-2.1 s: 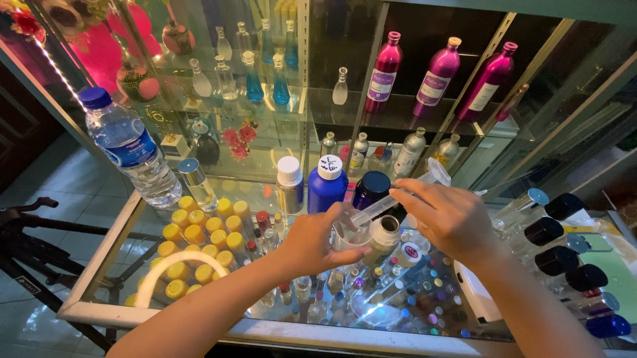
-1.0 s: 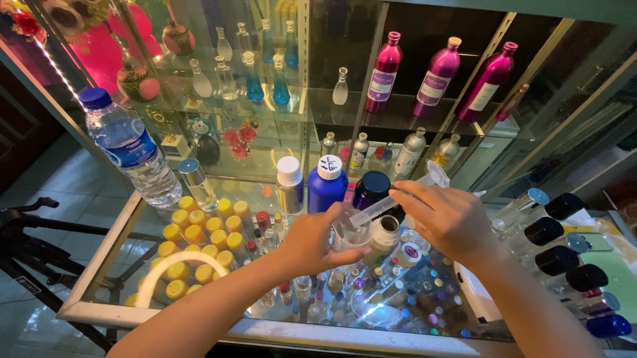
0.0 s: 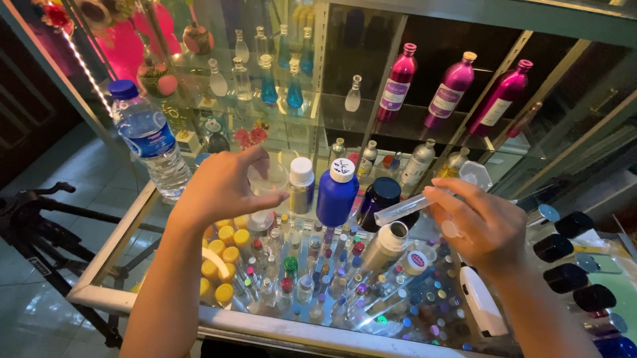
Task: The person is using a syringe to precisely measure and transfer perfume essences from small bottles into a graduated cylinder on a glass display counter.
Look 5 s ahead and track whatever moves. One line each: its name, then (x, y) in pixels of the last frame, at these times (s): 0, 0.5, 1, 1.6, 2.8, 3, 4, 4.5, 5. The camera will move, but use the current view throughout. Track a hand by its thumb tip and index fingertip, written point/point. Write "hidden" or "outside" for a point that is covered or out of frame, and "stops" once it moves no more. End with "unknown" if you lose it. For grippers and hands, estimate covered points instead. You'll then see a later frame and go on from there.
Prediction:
slim graduated cylinder with hexagonal base: (418, 203) (417, 204) (415, 205) (382, 241) (333, 225) (335, 225) (330, 230) (341, 234) (347, 243)
plastic syringe: (451, 229) (449, 230) (448, 230) hidden hidden hidden hidden hidden (435, 309)
left hand: (285, 198)/(264, 177) (277, 203)/(259, 180) (282, 210)/(266, 166) (364, 279)/(364, 220) (345, 225)/(343, 233) (345, 222)/(345, 234) (356, 232)/(341, 248) (368, 255)/(367, 233) (381, 268)/(377, 226)
right hand: (428, 198)/(430, 189) (424, 195)/(427, 191) (421, 198)/(426, 191) (402, 233)/(394, 229) (423, 351)/(413, 346) (417, 353)/(409, 353) (415, 288)/(419, 284) (401, 262)/(405, 250) (419, 246)/(422, 246)

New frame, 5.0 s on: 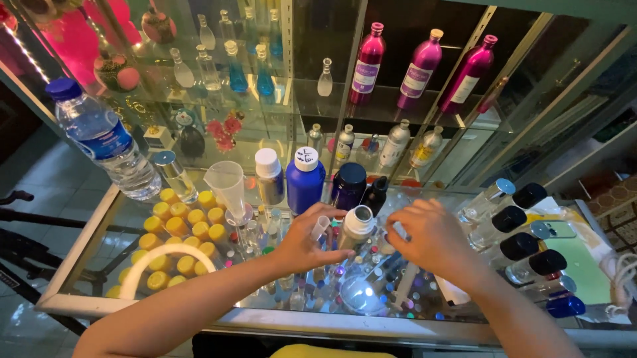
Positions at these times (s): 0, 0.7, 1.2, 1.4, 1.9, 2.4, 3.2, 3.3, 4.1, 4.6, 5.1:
slim graduated cylinder with hexagonal base: (317, 231) (329, 223) stops
plastic syringe: (405, 283) (405, 283) (405, 283) (405, 283) (405, 283) (405, 283) (405, 283) (405, 283) (451, 208) (399, 181) (457, 250)
small translucent bottle plug: (389, 228) (366, 207) hidden hidden hidden (376, 207) (392, 230) stops
left hand: (352, 252)/(346, 212) (364, 251)/(358, 203) (362, 249)/(360, 213) (362, 249)/(360, 211) (360, 250)/(360, 215) (357, 252)/(358, 220) (354, 254)/(355, 215) stops
right hand: (388, 228)/(391, 228) (369, 215)/(370, 217) (364, 229)/(353, 197) (363, 230)/(350, 201) (370, 236)/(352, 203) (376, 223)/(368, 192) (402, 246)/(389, 240) (422, 273)/(393, 264) (444, 221)/(448, 198) (397, 192)/(387, 172) (442, 251)/(441, 235)

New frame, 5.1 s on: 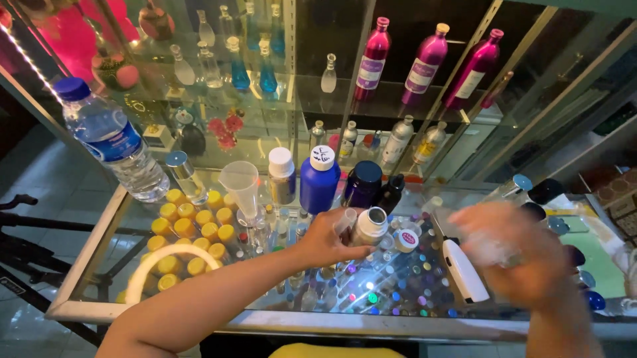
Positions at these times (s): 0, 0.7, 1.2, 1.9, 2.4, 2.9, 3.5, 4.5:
plastic syringe: (486, 249) (442, 265) (418, 274) stops
white screw cap with red sticker: (406, 239) (406, 239) (406, 239) hidden hidden hidden hidden (405, 193)
small translucent bottle plug: (411, 229) (406, 218) (401, 208) hidden hidden hidden hidden (377, 214)
right hand: (469, 250)/(468, 234) (392, 251)/(389, 239) (402, 222)/(398, 203) (380, 230)/(369, 209) (377, 240)/(367, 210) (377, 240)/(365, 209) (383, 247)/(368, 209) (409, 208)/(397, 188)

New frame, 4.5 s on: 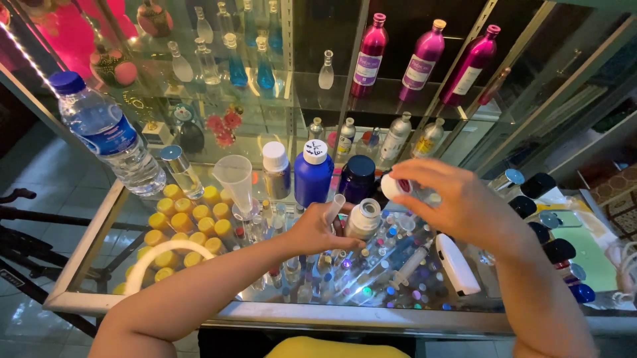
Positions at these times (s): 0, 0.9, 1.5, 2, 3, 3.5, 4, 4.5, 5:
slim graduated cylinder with hexagonal base: (332, 210) (333, 211) (334, 210) (336, 209) (338, 213) (336, 215) (337, 214) (340, 218) (340, 223)
white screw cap with red sticker: (396, 186) (368, 210) (373, 209) (374, 211) (376, 211) stops
left hand: (361, 245)/(364, 213) (360, 244)/(363, 215) (362, 249)/(364, 214) (364, 246)/(369, 215) (364, 249)/(369, 215) (366, 250)/(369, 215) (366, 250)/(371, 213) (366, 248)/(368, 215) (368, 251)/(368, 227)
right hand: (400, 200)/(388, 180) (367, 218)/(359, 203) (361, 218)/(370, 206) (382, 220)/(359, 209) (357, 231)/(391, 211) (384, 221)/(372, 212) (381, 224)/(367, 203) (376, 226)/(366, 206) (368, 243)/(364, 198)

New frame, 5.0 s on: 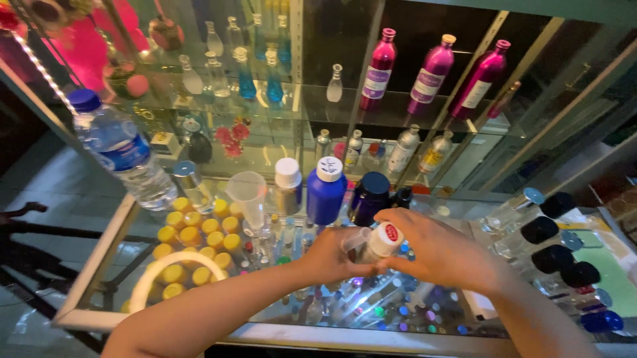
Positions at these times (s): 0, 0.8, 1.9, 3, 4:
slim graduated cylinder with hexagonal base: (351, 243) (353, 250) (368, 290) (367, 290) (348, 287)
plain silver aluminium bottle: (376, 248) (396, 195) (248, 176) (250, 182) (250, 182)
white screw cap with red sticker: (388, 236) (449, 158) (248, 155) (244, 163) (244, 163)
silver bottle with yellow label: (289, 194) (289, 194) (289, 194) (285, 194) (319, 136)
plain white screw cap: (288, 169) (288, 169) hidden (282, 169) (356, 100)
left hand: (381, 273)/(379, 247) (367, 278)/(371, 259) (366, 292)/(376, 275) (364, 288)/(374, 274) (366, 273)/(367, 264)
right hand: (381, 265)/(375, 216) (435, 210)/(405, 153) (247, 186)/(244, 161) (270, 192)/(264, 160) (340, 142)/(339, 103)

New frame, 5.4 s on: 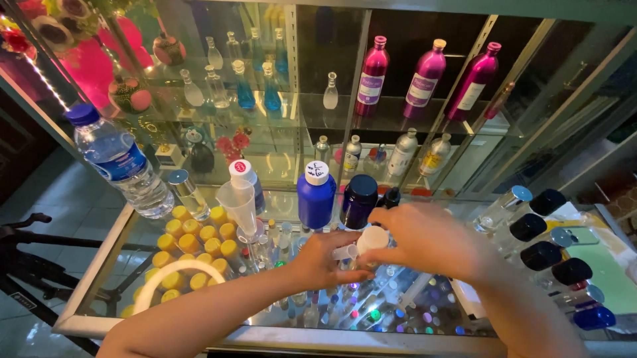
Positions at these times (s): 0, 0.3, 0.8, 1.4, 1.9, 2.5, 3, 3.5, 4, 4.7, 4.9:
plain white screw cap: (373, 240) (375, 239) (375, 241) (374, 240) (376, 238) (377, 239) (377, 239) (396, 224) (398, 245) (391, 249) (391, 249)
right hand: (366, 256)/(378, 236) (376, 242)/(383, 228) (373, 255)/(368, 229) (374, 251)/(373, 231) (373, 254)/(368, 222) (373, 255)/(369, 233) (371, 260)/(362, 221) (404, 244)/(382, 217) (397, 257)/(392, 239) (409, 273)/(401, 272) (417, 286)/(402, 279)

